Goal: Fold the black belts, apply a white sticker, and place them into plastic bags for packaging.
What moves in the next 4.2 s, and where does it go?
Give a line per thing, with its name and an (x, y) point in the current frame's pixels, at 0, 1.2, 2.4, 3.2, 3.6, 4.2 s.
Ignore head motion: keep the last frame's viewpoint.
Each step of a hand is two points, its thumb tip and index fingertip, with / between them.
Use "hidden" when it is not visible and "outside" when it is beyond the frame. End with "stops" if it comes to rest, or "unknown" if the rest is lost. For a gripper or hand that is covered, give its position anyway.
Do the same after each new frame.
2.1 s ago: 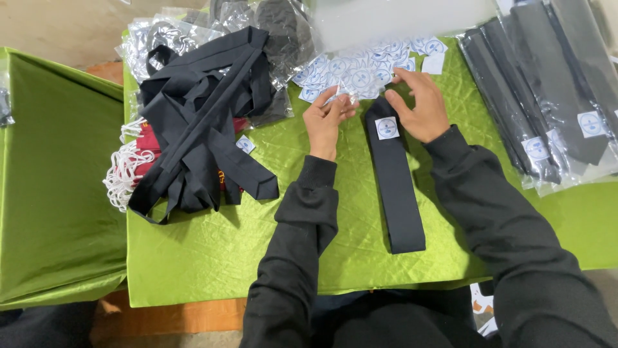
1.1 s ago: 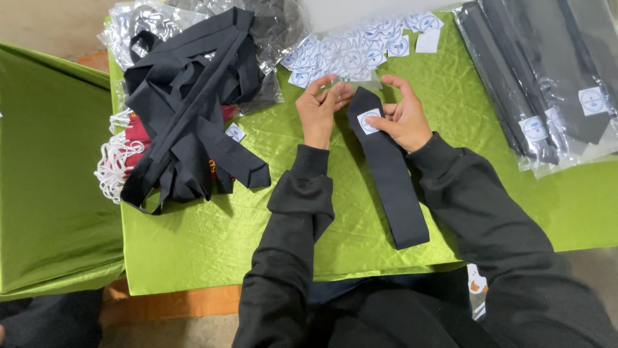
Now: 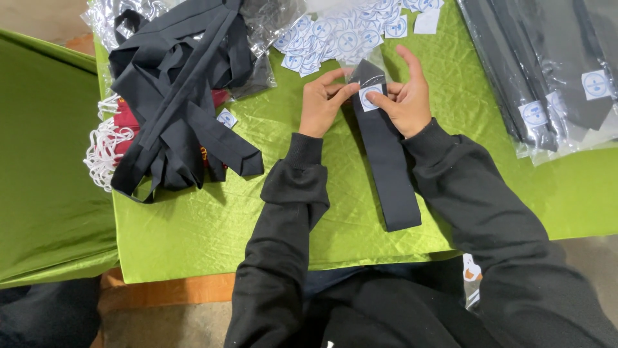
folded black tie with white sticker: (384, 148) (383, 130) (367, 88) (351, 110) (333, 93) (348, 105)
clear plastic sleeve bag: (353, 41) (372, 51) (363, 78) (355, 102) (337, 90) (354, 102)
left hand: (359, 86)/(354, 70) (371, 95)/(355, 72) (359, 139)/(348, 114) (317, 162)/(302, 126) (280, 136)/(254, 118) (329, 132)/(323, 108)
right hand: (369, 92)/(397, 47) (389, 124)/(406, 92) (384, 152)/(401, 140) (370, 172)/(372, 168) (397, 75)/(404, 64) (355, 103)/(349, 86)

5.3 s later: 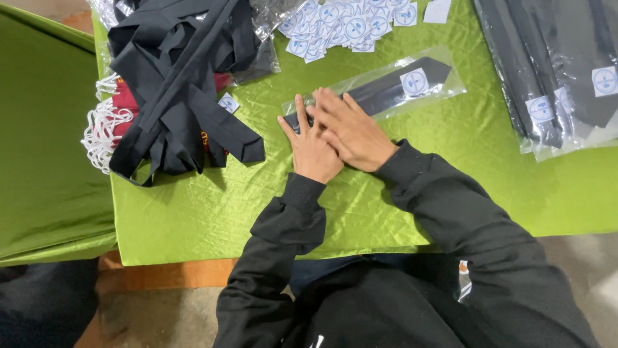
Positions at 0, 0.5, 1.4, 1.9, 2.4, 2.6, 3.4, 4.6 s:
left hand: (350, 136)/(337, 103) (343, 134)/(328, 100) (278, 118)/(277, 136) (337, 125)/(334, 93) (344, 126)/(335, 95) (344, 126)/(335, 95) (338, 129)/(333, 98) (333, 124)/(313, 90)
right hand: (331, 124)/(319, 95) (405, 71)/(409, 45) (430, 69)/(442, 46) (327, 125)/(315, 95) (349, 109)/(346, 77) (366, 99)/(366, 67) (335, 114)/(328, 87) (425, 67)/(426, 42)

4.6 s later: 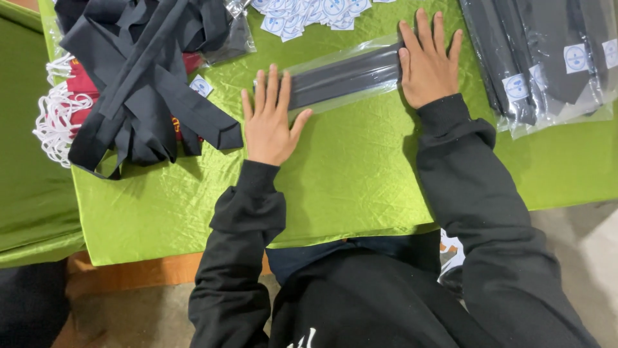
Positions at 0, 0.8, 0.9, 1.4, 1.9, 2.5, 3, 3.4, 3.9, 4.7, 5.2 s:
folded black tie with white sticker: (343, 79) (341, 85) (342, 83) (341, 91) (336, 93) (347, 89) (347, 89) (355, 99) (419, 50) (584, 53) (610, 15)
clear plastic sleeve bag: (348, 77) (345, 83) (346, 81) (344, 89) (340, 90) (351, 85) (351, 85) (362, 95) (423, 48) (584, 55) (609, 18)
left hand: (311, 110)/(289, 73) (283, 124)/(262, 95) (268, 127)/(262, 94) (253, 104)/(255, 101) (251, 104)/(242, 92) (333, 115)/(323, 83) (334, 116)/(326, 82) (331, 111)/(317, 78) (333, 110)/(310, 80) (327, 110)/(314, 92) (327, 106)/(314, 89)
right hand: (403, 49)/(403, 22) (396, 93)/(391, 55) (402, 87)/(394, 51) (407, 59)/(415, 46) (408, 50)/(420, 25) (320, 109)/(310, 78) (398, 61)/(403, 36) (369, 90)/(380, 78) (452, 42)/(460, 57) (575, 42)/(584, 16) (495, 47)/(505, 15)

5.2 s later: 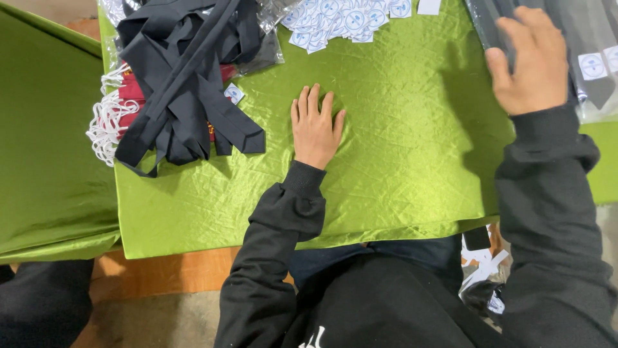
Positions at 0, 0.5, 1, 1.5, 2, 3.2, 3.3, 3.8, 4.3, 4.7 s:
long black tie: (188, 54) (188, 54) (189, 44) (275, 4) outside (305, 6) (307, 8) (289, 52) (289, 62) (286, 60)
left hand: (342, 110)/(330, 95) (331, 101)/(322, 88) (161, 88)/(148, 83) (311, 63)/(321, 72) (337, 59)/(346, 57) (346, 61)/(352, 62) (331, 59)/(340, 57) (317, 60)/(352, 54) (332, 61)/(335, 50) (337, 57)/(341, 46)
right hand: (495, 52)/(502, 24) (367, 96)/(364, 68) (364, 95)/(360, 68) (338, 81)/(336, 93) (372, 66)/(373, 74) (376, 64)/(378, 69) (395, 46)/(390, 63) (400, 43)/(392, 51) (378, 92)/(372, 87) (429, 33)/(421, 9)

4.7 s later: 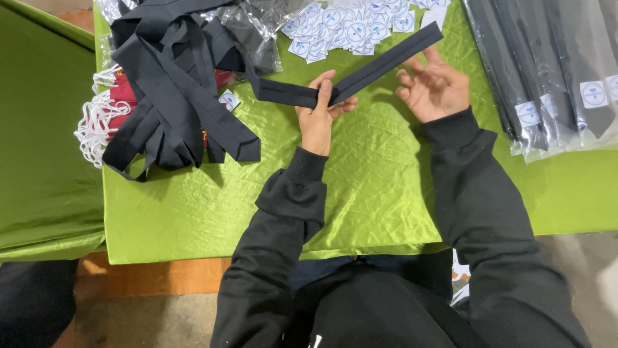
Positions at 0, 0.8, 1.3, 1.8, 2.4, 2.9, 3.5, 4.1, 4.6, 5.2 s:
long black tie: (275, 92) (280, 86) (282, 87) (293, 90) (306, 96) (322, 106) (334, 105) (351, 107) (364, 102) (370, 99)
left hand: (329, 84)/(334, 73) (345, 94)/(344, 81) (349, 95)/(347, 90) (344, 96)/(343, 82) (359, 99)/(353, 96) (352, 95)/(345, 76) (354, 98)/(353, 92) (351, 98)/(350, 94) (353, 98)/(354, 91) (348, 94)/(352, 87)
right hand: (421, 66)/(414, 43) (376, 86)/(371, 92) (386, 79)/(374, 98) (368, 93)/(361, 114) (374, 101)/(371, 93) (376, 91)/(375, 114) (377, 94)/(371, 108) (390, 83)/(373, 98) (385, 89)/(376, 111) (387, 83)/(374, 110)

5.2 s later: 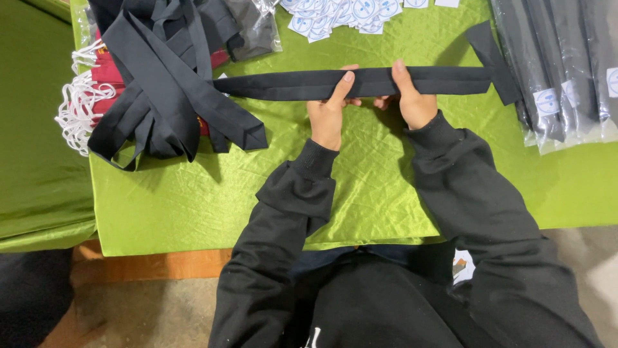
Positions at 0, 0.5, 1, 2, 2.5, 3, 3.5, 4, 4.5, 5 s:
long black tie: (375, 82) (389, 83) (392, 70) (403, 66) (400, 74) (412, 74) (437, 76) (443, 73) (473, 53) (445, 84)
left hand: (352, 76)/(356, 68) (359, 84)/(355, 71) (335, 73)/(340, 72) (355, 105)/(350, 86) (334, 80)/(344, 61) (343, 84)/(343, 75) (356, 89)/(344, 66) (238, 65)/(233, 47) (183, 85)/(202, 50) (360, 91)/(368, 77)
right hand: (394, 65)/(379, 94) (383, 74)/(382, 82) (396, 63)/(382, 92) (411, 56)/(391, 73) (397, 64)/(389, 90) (398, 66)/(387, 90) (402, 62)/(382, 91) (402, 58)/(388, 89) (461, 39)/(428, 54) (394, 69)/(383, 47)

